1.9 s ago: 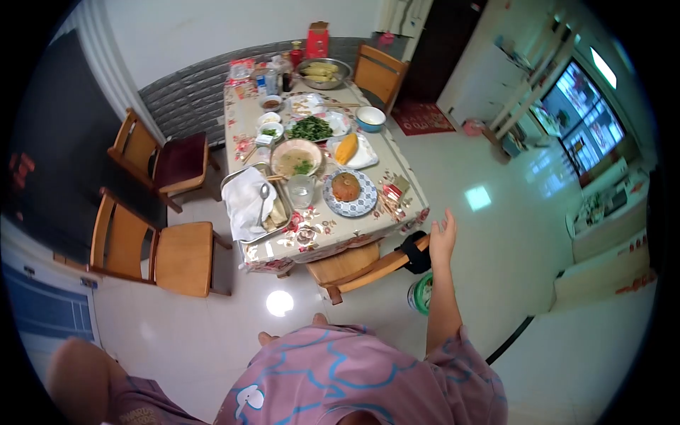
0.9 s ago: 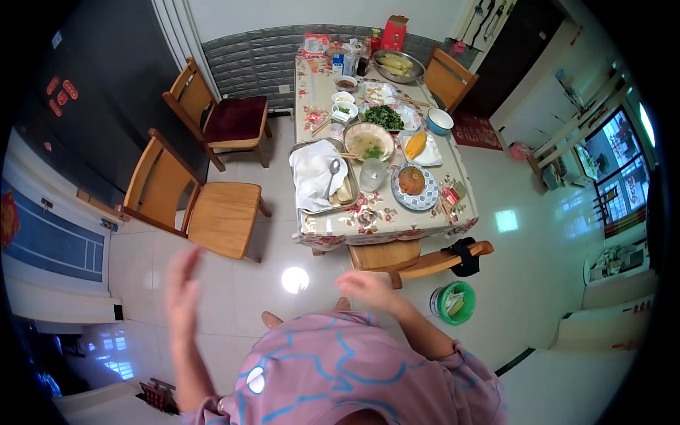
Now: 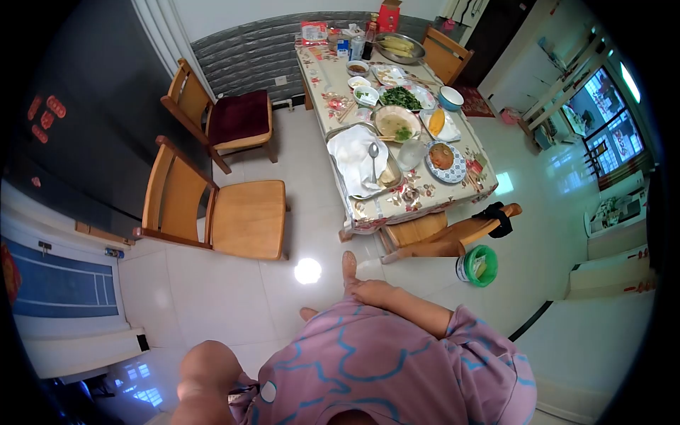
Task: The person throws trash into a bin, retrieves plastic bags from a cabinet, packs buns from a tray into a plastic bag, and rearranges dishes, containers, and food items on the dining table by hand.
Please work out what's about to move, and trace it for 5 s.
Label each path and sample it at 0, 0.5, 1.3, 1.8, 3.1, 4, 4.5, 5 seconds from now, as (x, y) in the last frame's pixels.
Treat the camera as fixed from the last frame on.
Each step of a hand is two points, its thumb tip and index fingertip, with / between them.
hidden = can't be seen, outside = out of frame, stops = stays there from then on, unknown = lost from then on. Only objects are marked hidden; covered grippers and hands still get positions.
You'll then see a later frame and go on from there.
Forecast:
small white carton: (363, 114) (363, 114) (363, 105) (371, 94) (415, 141) (583, 247) hidden hidden
left hand: outside (336, 361)/(389, 374) (265, 37)/(282, 31) (292, 57)/(302, 77) (367, 123)/(377, 107) (275, 158)/(278, 158) (287, 148)/(286, 148) (321, 66)/(320, 67)
right hand: (357, 297)/(356, 296) (374, 238)/(374, 238) (365, 109)/(369, 97) (380, 93)/(386, 82) (408, 137)/(423, 135) (573, 238)/(580, 262) (497, 278)/(502, 285) (431, 154)/(439, 159)

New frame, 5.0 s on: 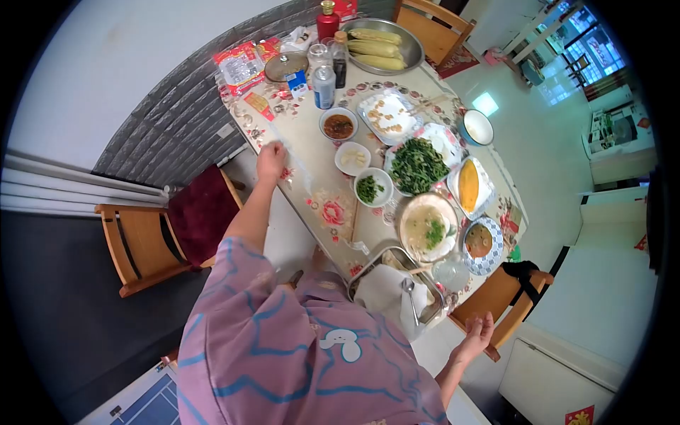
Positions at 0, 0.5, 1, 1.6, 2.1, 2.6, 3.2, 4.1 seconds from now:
blue and white packet: (297, 82) (297, 87) (295, 106) (360, 197) (384, 239) (358, 233) (405, 281) (536, 332)
orange and red packet: (259, 105) (259, 105) (259, 105) (259, 105) (261, 106) (321, 173) (424, 278) (546, 348)
left hand: (284, 149)/(280, 147) (296, 94)/(293, 89) (295, 99)/(295, 93) (308, 151)/(313, 142) (269, 108)/(249, 112) (316, 184)/(323, 180) (422, 312)/(436, 299) (463, 334)/(466, 327)
right hand: (481, 321)/(488, 314) (456, 290)/(459, 283) (405, 241)/(406, 232) (343, 183)/(344, 179) (363, 219)/(367, 215) (358, 220)/(360, 212) (436, 316)/(441, 307) (545, 352)/(546, 353)

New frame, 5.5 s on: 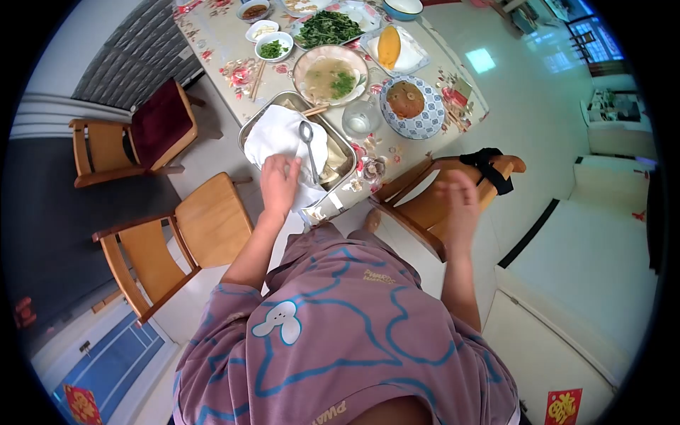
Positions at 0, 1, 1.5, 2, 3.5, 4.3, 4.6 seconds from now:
blue and white packet: hidden hidden (463, 208) (463, 208) (444, 203) (489, 189) (489, 189)
left hand: (299, 165)/(290, 160) (275, 114)/(273, 104) (433, 230)/(439, 218) (539, 175)/(537, 162) (514, 157)/(507, 153) (523, 164)/(518, 159) (542, 233)/(546, 220)
right hand: (454, 185)/(453, 174) (388, 236)/(385, 228) (478, 283)/(475, 275) (495, 268)/(493, 264) (443, 203)/(444, 204) (492, 234)/(489, 231) (509, 235)/(506, 230)

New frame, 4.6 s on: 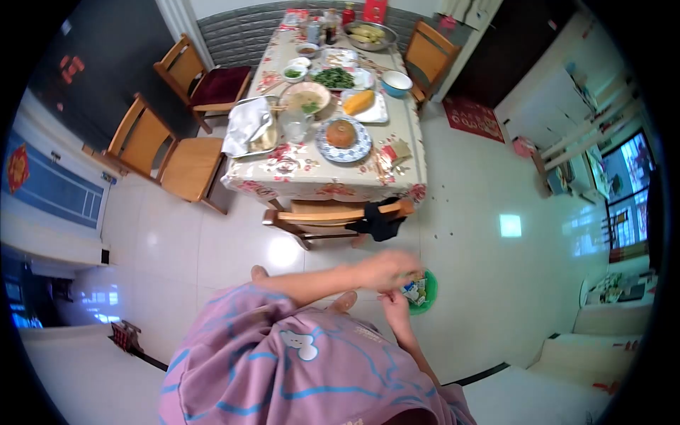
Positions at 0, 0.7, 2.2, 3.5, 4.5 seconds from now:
left hand: (401, 279)/(414, 268) (175, 317)/(179, 310) (105, 281)/(108, 285) (66, 174)/(68, 174) (112, 198)/(115, 198)
right hand: (378, 296)/(377, 289) (171, 294)/(163, 282) (72, 207)/(73, 210) (60, 167)/(61, 167) (64, 259)/(68, 263)

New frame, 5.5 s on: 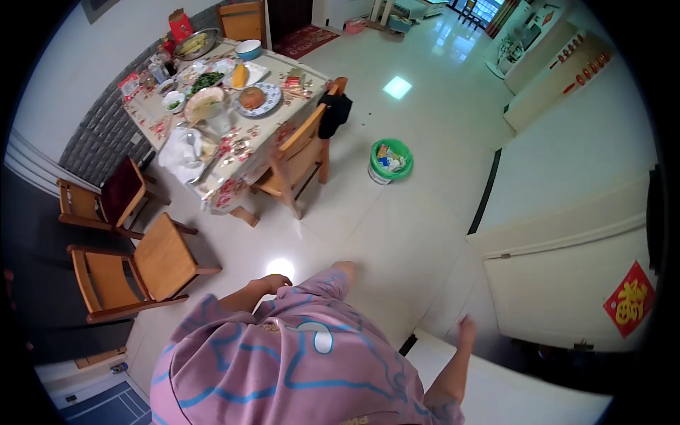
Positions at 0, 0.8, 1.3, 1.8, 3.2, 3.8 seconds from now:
left hand: (288, 290)/(288, 286) (397, 97)/(395, 105) (419, 123)/(417, 127) (391, 24)/(389, 27) outside outside
right hand: (464, 317)/(459, 323) (484, 229)/(482, 236) (469, 65)/(468, 65) (460, 70)/(461, 74) outside outside

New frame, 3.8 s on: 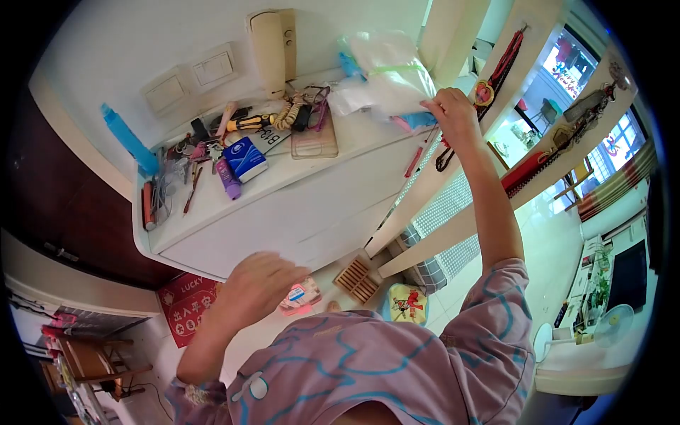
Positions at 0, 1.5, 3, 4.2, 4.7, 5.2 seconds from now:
clear plastic bag: (388, 87) (350, 161) (234, 407) hidden hidden hidden
left hand: (292, 281)/(303, 273) (393, 87)/(387, 61) (229, 423)/(228, 417) unknown
right hand: (433, 105)/(435, 100) (384, 249)/(371, 233) outside/(202, 418) unknown

